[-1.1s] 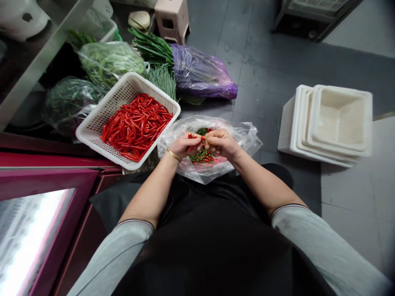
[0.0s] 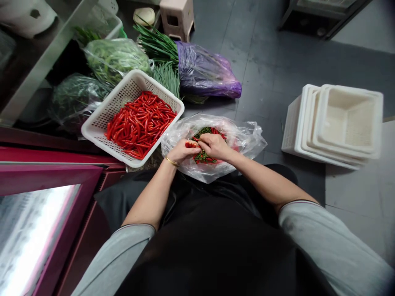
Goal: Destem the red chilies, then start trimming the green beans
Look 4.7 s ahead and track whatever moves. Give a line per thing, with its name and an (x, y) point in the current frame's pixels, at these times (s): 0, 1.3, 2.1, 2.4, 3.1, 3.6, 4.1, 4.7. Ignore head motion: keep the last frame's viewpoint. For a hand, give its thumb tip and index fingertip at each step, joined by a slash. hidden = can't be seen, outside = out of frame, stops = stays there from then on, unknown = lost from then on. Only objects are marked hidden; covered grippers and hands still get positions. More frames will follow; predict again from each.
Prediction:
handful of red chilies: (191, 145) (189, 138) (192, 126) (198, 135) (208, 137) (190, 139) (204, 151) (173, 130)
left hand: (201, 150)/(197, 152) (201, 143)/(197, 144) (201, 124)/(198, 128) (208, 140)/(205, 137) (214, 141)/(214, 139) (204, 147)/(202, 144) (211, 159)/(204, 156) (190, 127)/(187, 135)
right hand: (202, 139)/(204, 144) (213, 143)/(215, 142) (215, 138)/(213, 136) (217, 142)/(219, 143) (216, 136)/(217, 141) (220, 132)/(218, 137) (211, 154)/(214, 157) (225, 131)/(229, 134)

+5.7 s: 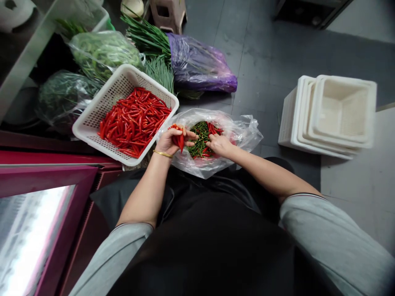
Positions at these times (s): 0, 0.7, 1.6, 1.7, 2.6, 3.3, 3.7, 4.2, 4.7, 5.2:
handful of red chilies: (178, 136) (195, 140) (192, 139) (196, 145) (195, 132) (204, 141) (205, 138) (195, 127) (186, 122) (182, 128)
left hand: (182, 131)/(185, 132) (209, 144)/(204, 144) (201, 146)/(197, 144) (201, 153)/(198, 150) (209, 138)/(202, 137) (207, 147)/(204, 144) (206, 142)/(206, 139) (205, 133)/(200, 127) (193, 117)/(188, 118) (195, 134)/(192, 128)
right hand: (210, 144)/(210, 145) (203, 135)/(212, 147) (205, 157)/(205, 155) (205, 157)/(205, 155) (203, 128)/(196, 125) (213, 150)/(217, 150) (211, 139)/(215, 138) (210, 126)/(215, 138) (193, 138)/(197, 141) (202, 153)/(207, 153)

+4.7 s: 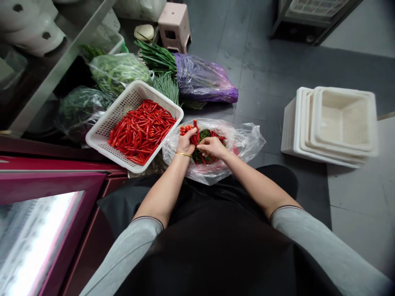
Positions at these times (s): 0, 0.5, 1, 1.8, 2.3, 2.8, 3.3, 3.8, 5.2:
handful of red chilies: (189, 132) (185, 137) (185, 134) (197, 138) hidden hidden hidden hidden hidden
handful of red chilies: hidden hidden hidden hidden hidden hidden (187, 146) (200, 149) (201, 137)
left hand: (196, 127)/(191, 127) (197, 143)/(195, 137) (199, 133)/(193, 133) (205, 144)/(199, 142) (157, 125)/(153, 120) (196, 172)/(195, 172) (195, 138)/(193, 140) (205, 154)/(205, 155) (206, 130)/(204, 137)
right hand: (196, 147)/(199, 149) (204, 161)/(209, 160) (204, 145)/(206, 150) (208, 139)/(209, 139) (214, 160)/(214, 161) (212, 155)/(212, 154) (201, 159)/(201, 159) (206, 150)/(210, 151) (219, 146)/(221, 146)

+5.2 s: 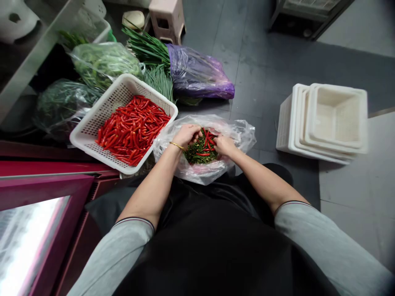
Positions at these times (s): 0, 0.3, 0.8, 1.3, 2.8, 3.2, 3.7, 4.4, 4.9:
handful of red chilies: (196, 136) (199, 142) (205, 151) (204, 152) (192, 147) (193, 150) (197, 140) (180, 148) (197, 148)
left hand: (202, 128)/(200, 136) (209, 139)/(204, 145) (204, 152)/(203, 154) (205, 155)/(203, 155) (202, 146)/(196, 150) (199, 147)/(195, 150) (210, 142)/(203, 141) (189, 141)/(186, 143) (208, 146)/(202, 148)
right hand: (215, 145)/(217, 144) (206, 150)/(210, 152) (211, 154)/(211, 152) (210, 154)/(212, 153) (199, 156)/(202, 159) (208, 150)/(206, 156) (210, 146)/(211, 144) (210, 153)/(211, 150) (207, 147)/(209, 149)

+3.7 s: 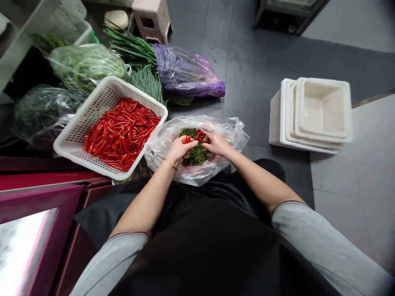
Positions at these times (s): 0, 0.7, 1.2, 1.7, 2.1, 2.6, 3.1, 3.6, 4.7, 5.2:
handful of red chilies: (188, 141) (172, 149) (189, 149) (180, 148) (190, 152) (181, 152) (176, 150) (187, 154) (190, 166) (185, 157)
left hand: (201, 141)/(194, 141) (179, 141)/(177, 144) (200, 146)/(194, 148) (191, 147)/(187, 148) (197, 148)/(193, 149) (186, 143)/(184, 145) (183, 144)/(182, 143) (198, 147)/(195, 152) (199, 160)/(197, 162) (194, 150)/(195, 151)
right hand: (202, 145)/(203, 143) (202, 152)/(204, 149) (200, 147)/(202, 149) (198, 147)/(200, 146) (195, 157)/(197, 162) (201, 140)/(199, 134) (205, 143)/(208, 142) (195, 163)/(199, 163) (200, 148)/(202, 149) (201, 148)/(203, 146)

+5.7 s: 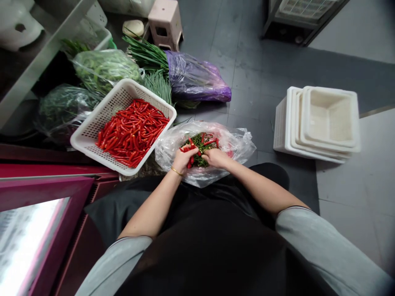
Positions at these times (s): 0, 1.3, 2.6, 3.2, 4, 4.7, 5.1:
handful of red chilies: hidden (179, 149) (190, 164) (201, 158) (188, 153) (184, 153) (192, 155)
right hand: (201, 153)/(205, 155) (199, 182)/(204, 176) (210, 173)/(211, 172) (207, 158)/(208, 160) (194, 155)/(197, 157) (208, 140)/(205, 138) (201, 155)/(202, 157)

